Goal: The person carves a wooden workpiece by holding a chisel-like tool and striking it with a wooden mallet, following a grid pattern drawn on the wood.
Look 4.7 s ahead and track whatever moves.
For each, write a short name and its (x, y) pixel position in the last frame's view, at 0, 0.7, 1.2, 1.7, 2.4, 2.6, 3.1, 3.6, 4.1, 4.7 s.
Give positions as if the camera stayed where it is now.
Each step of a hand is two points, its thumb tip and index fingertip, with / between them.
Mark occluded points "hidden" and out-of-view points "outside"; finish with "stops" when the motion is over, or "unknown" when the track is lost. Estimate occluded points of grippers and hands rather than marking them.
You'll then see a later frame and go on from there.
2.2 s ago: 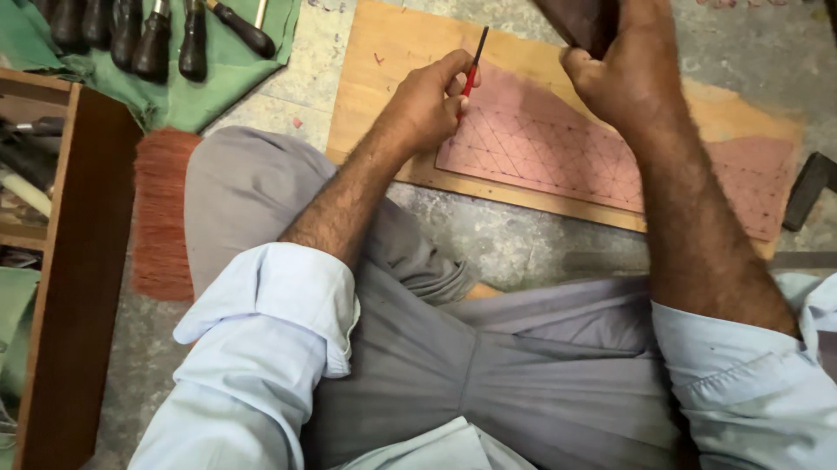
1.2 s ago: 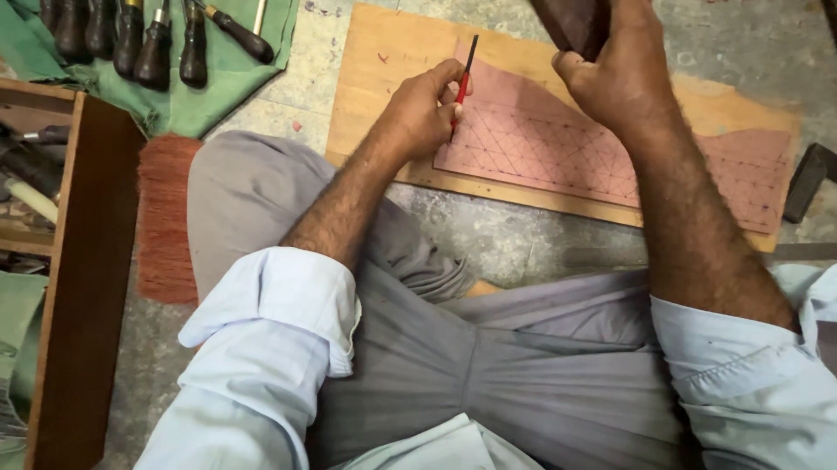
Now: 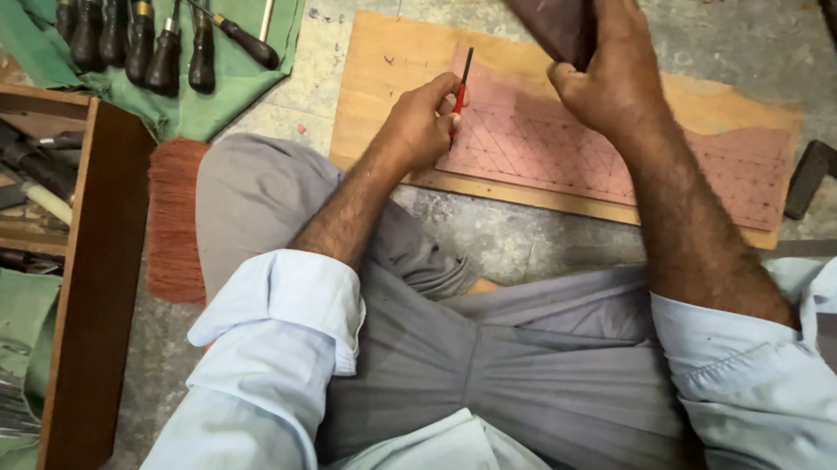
thin red-handled chisel: (459, 98) (454, 105) (456, 107) (456, 108) (459, 111) (449, 133) (449, 135) (460, 114) (429, 31) (478, 50)
dark wooden mallet: (562, 30) (551, 31) (554, 32) (551, 37) (553, 54) (570, 48) (564, 87) (575, 63) outside (592, 1)
pink wooden workpiece with grid pattern: (603, 161) (603, 161) (603, 161) (603, 161) (603, 161) (603, 161) (607, 157) (614, 155) (575, 129) (575, 129)
light plywood base board: (552, 200) (552, 200) (552, 200) (552, 200) (552, 200) (552, 200) (555, 192) (550, 175) (530, 169) (530, 169)
left hand: (454, 114)/(456, 103) (452, 121)/(456, 107) (453, 122)/(456, 110) (451, 123)/(456, 112) (454, 127)/(456, 116) (450, 142)/(449, 134) (448, 163)/(439, 137) (455, 135)/(446, 116) (435, 42)/(439, 36) (468, 77)/(480, 61)
right hand: (562, 68)/outside (554, 73)/outside (556, 75)/outside (559, 80)/outside (568, 95)/(557, 16) (583, 95)/(586, 7) (564, 131)/(582, 66) (571, 107)/(600, 57) (580, 30)/outside (578, 28)/outside

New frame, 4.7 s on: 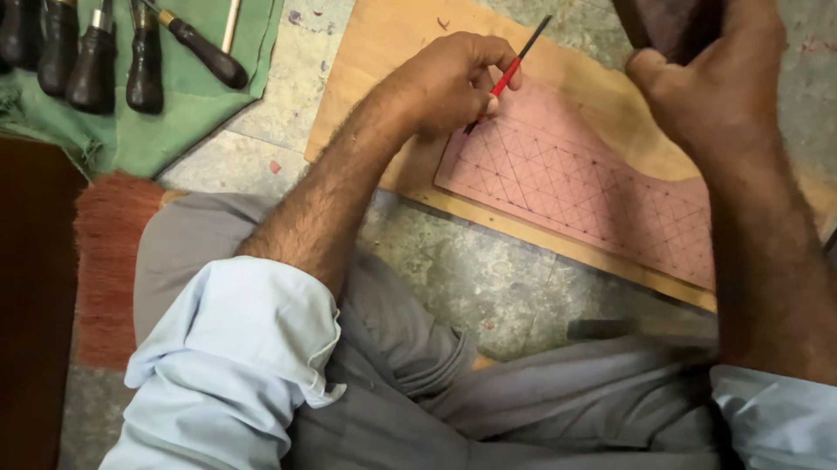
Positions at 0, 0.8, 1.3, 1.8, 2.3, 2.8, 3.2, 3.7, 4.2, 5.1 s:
thin red-handled chisel: (506, 76) (504, 72) (506, 75) (506, 79) (503, 84) (500, 84) (483, 95) (431, 1) (482, 38) (500, 60)
dark wooden mallet: (677, 26) (663, 36) (662, 39) (666, 34) (639, 38) (631, 34) (599, 39) (601, 64) (604, 46) outside
left hand: (491, 109)/(508, 90) (493, 104)/(505, 90) (493, 104)/(507, 90) (492, 110)/(506, 94) (490, 114)/(495, 99) (482, 116)/(490, 106) (478, 129)/(484, 114) (443, 38)/(445, 15) (472, 75)/(487, 51) (481, 93)/(497, 77)
right hand: (649, 60)/(675, 1) (630, 62)/(658, 23) (627, 68)/(662, 3) (639, 59)/(670, 5) (612, 70)/outside (616, 72)/outside (609, 95)/outside (601, 125)/(630, 43) (599, 111)/(645, 43) (608, 24)/outside

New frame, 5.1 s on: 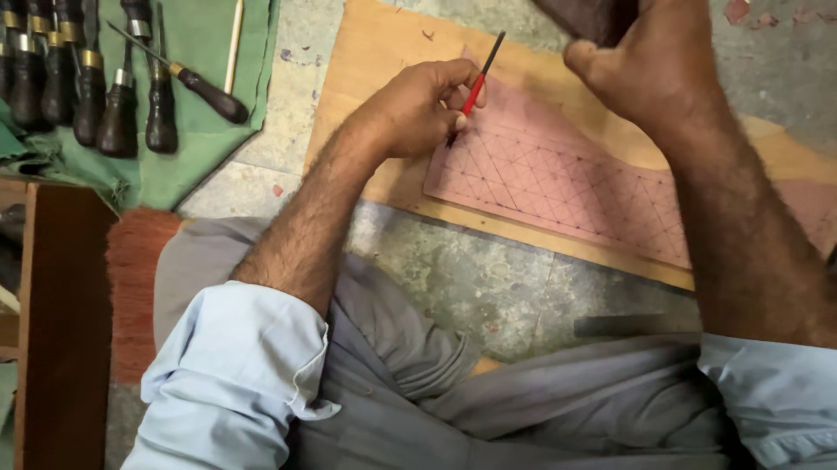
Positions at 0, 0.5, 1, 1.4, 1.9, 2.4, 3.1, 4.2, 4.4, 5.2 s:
thin red-handled chisel: (473, 91) (471, 92) (468, 92) (458, 94) (465, 88) (466, 93) (458, 104) (496, 71) (496, 73) (502, 75)
dark wooden mallet: (602, 18) (608, 23) (576, 16) (573, 11) (590, 15) (581, 18) (577, 14) (671, 47) (662, 40) (631, 31)
left hand: (458, 123)/(472, 107) (460, 122)/(474, 108) (461, 123)/(471, 111) (457, 129)/(463, 118) (456, 121)/(468, 105) (456, 124)/(464, 112) (452, 132)/(461, 122) (489, 100)/(501, 80) (489, 101)/(504, 81) (490, 104)/(504, 93)
right hand: (568, 52)/outside (579, 44)/outside (574, 56)/outside (573, 67)/outside (578, 63)/outside (575, 67)/outside (579, 73)/outside (644, 96)/(687, 7) (641, 81)/outside (636, 62)/outside

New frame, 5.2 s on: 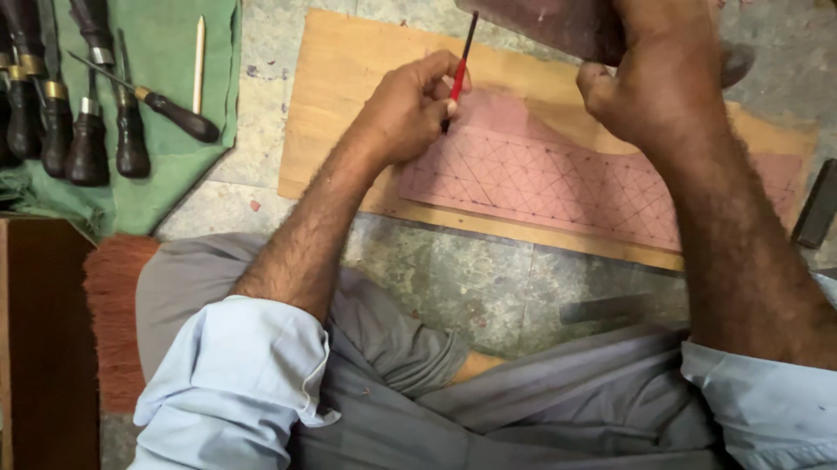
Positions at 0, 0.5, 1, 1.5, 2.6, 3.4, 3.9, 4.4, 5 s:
thin red-handled chisel: (459, 77) (462, 80) (452, 82) (449, 86) (444, 86) (444, 98) (444, 99) (441, 99) (437, 104)
dark wooden mallet: (582, 26) (587, 27) (587, 30) (580, 29) (581, 22) (551, 36) (550, 32) (547, 30) (554, 27)
left hand: (450, 107)/(463, 95) (447, 107)/(463, 97) (441, 108)/(452, 98) (440, 111)/(451, 100) (436, 115)/(447, 104) (435, 121)/(445, 113) (435, 125)/(445, 113) (433, 127)/(442, 117) (430, 130)/(442, 123)
right hand: (590, 57)/outside (592, 63)/outside (583, 60)/(601, 6) (578, 59)/outside (571, 64)/outside (562, 74)/outside (557, 71)/outside (559, 72)/outside (548, 72)/outside

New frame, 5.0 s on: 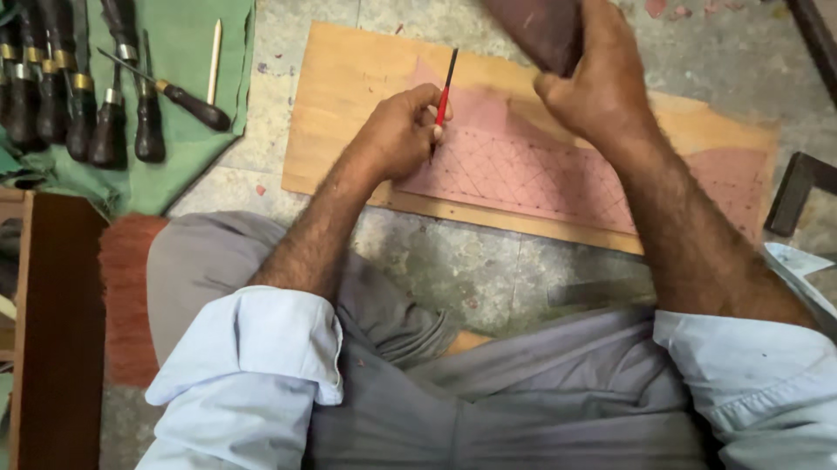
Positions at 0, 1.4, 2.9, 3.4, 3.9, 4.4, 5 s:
thin red-handled chisel: (442, 104) (448, 114) (442, 121) (440, 125) (438, 130) stops
dark wooden mallet: (549, 35) (552, 35) (549, 34) (540, 37) (535, 46) (532, 63) (535, 57)
left hand: (435, 128)/(446, 121) (438, 139)/(447, 134) (434, 146)/(446, 141) (433, 150)/(443, 144) stops
right hand: (544, 75)/outside (546, 83)/outside (538, 91)/(564, 13) (536, 95)/(560, 13) (543, 97)/(561, 17) (543, 107)/(557, 25) (550, 110)/(562, 27)

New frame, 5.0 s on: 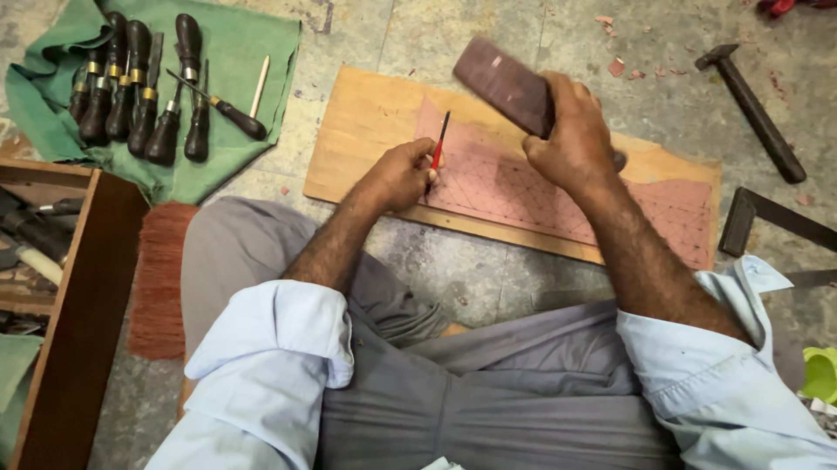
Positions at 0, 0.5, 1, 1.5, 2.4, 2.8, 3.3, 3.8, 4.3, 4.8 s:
thin red-handled chisel: (437, 154) (435, 156) (400, 121) (431, 111) (445, 117) stops
dark wooden mallet: (521, 97) (512, 121) (525, 148) (524, 140) (543, 84) (523, 84) (542, 87) (529, 88) (537, 87) (540, 86)
left hand: (431, 173)/(441, 169) (431, 174)/(432, 175) (407, 142)/(410, 134) (435, 134)/(434, 116) (445, 139)/(450, 124) (442, 141)/(447, 132) (442, 138)/(448, 125) (442, 142)/(447, 133) stops
right hand: (533, 141)/(543, 74) (530, 161)/(531, 103) (535, 185)/(544, 141) (526, 181)/(538, 136) (524, 108)/(541, 60) stops

